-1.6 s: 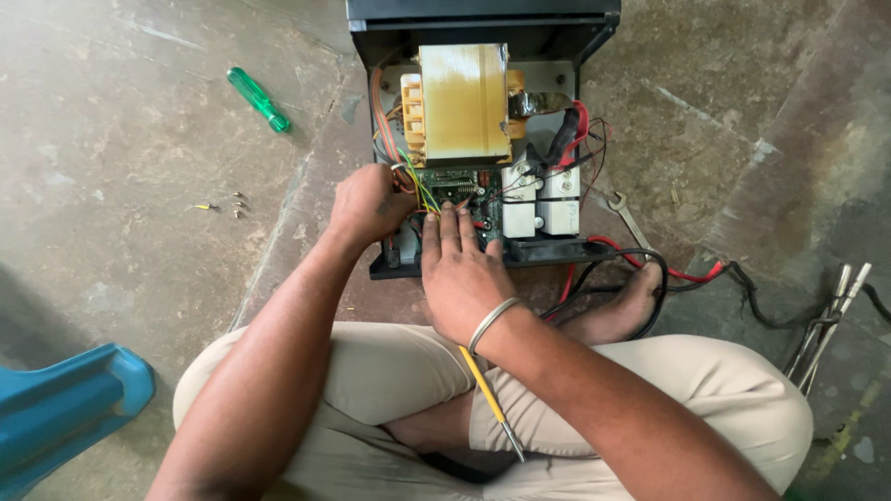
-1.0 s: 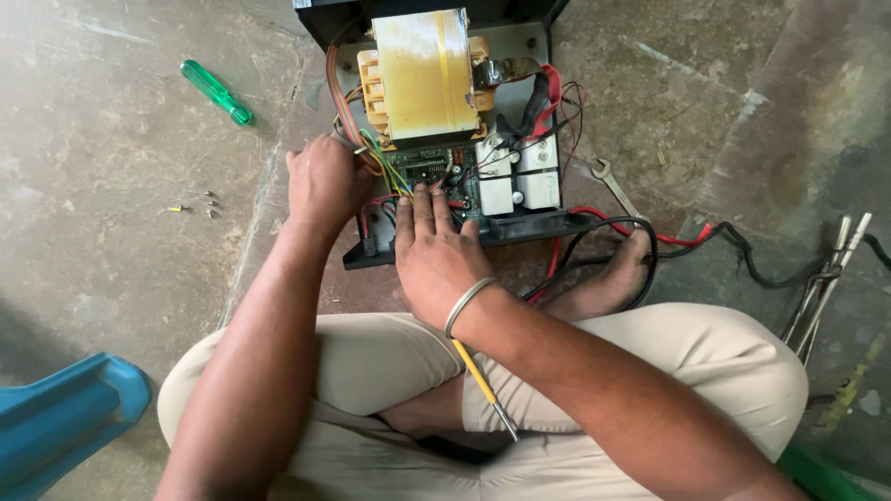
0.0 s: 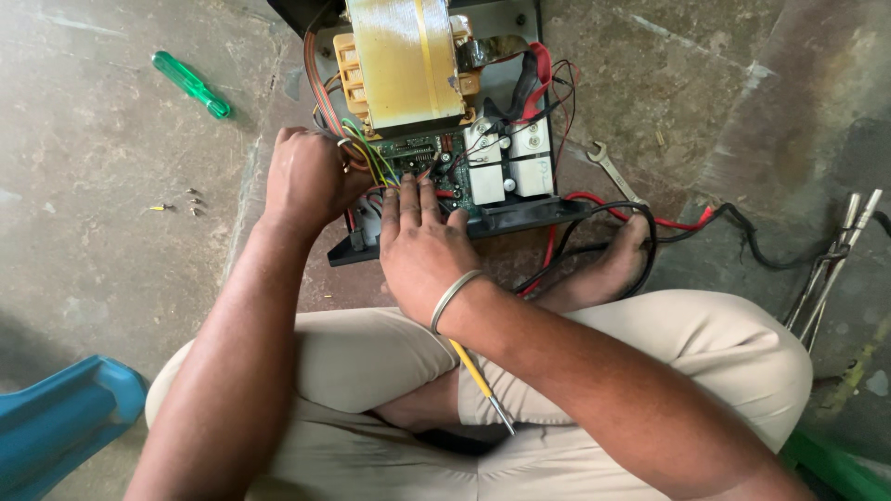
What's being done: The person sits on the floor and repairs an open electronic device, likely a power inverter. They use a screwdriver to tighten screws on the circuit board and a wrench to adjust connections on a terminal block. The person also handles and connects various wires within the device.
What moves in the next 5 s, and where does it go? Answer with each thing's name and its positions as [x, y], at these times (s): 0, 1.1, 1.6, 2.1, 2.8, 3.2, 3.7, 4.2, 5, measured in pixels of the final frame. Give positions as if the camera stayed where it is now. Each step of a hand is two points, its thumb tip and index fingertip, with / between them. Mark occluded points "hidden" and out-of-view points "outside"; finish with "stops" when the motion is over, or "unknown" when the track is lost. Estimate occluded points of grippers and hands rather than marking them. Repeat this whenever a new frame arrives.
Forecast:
left hand: [371, 171]/[344, 176] [366, 173]/[359, 157] [361, 162]/[347, 164] [362, 173]/[353, 166] [375, 167]/[362, 166] [367, 166]/[349, 174] [357, 166]/[343, 165] [334, 209]/[314, 188] [356, 174]/[336, 169]

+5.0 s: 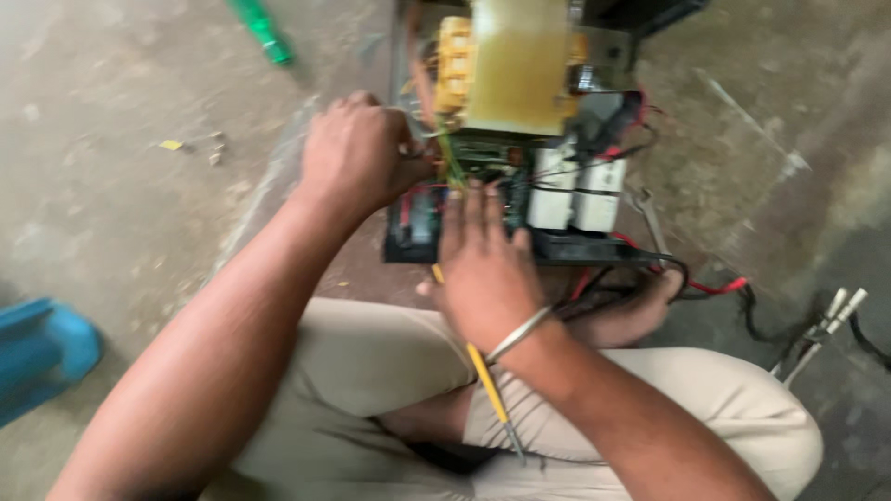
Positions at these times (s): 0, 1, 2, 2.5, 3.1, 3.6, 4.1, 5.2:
bundle of coloured wires with white tie: [433, 132] [402, 126] [397, 127] [429, 125] [441, 135] [424, 136] [442, 140] [435, 138]
left hand: [426, 163]/[403, 153] [430, 155]/[424, 136] [414, 159]/[402, 162] [399, 162]/[392, 162] [437, 177]/[432, 174] [430, 185]/[432, 168] [437, 186]/[415, 173] [451, 183]/[424, 177]
right hand: [423, 289]/[461, 194] [461, 248]/[470, 192] [445, 257]/[461, 194] [475, 270]/[487, 194] [503, 253]/[515, 239] [475, 274]/[491, 231] [484, 250]/[514, 233] [480, 207]/[496, 188]

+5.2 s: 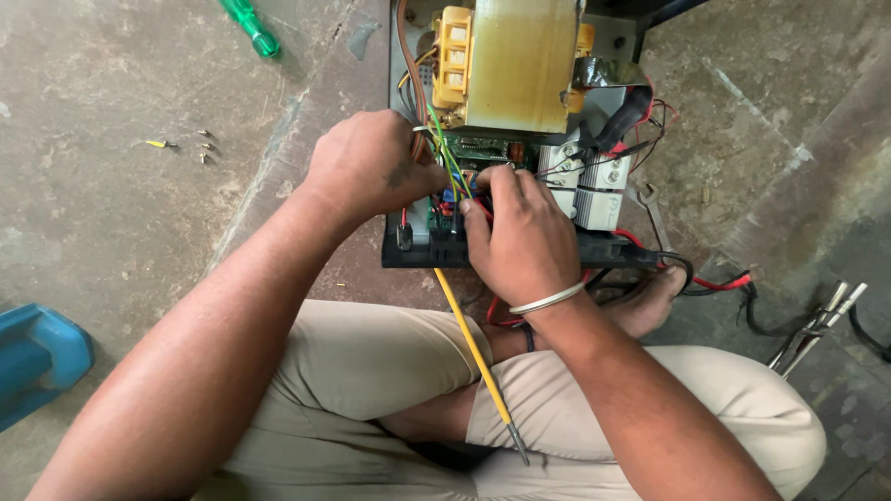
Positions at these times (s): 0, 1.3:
right hand: [468, 204]/[485, 183] [465, 210]/[466, 195]

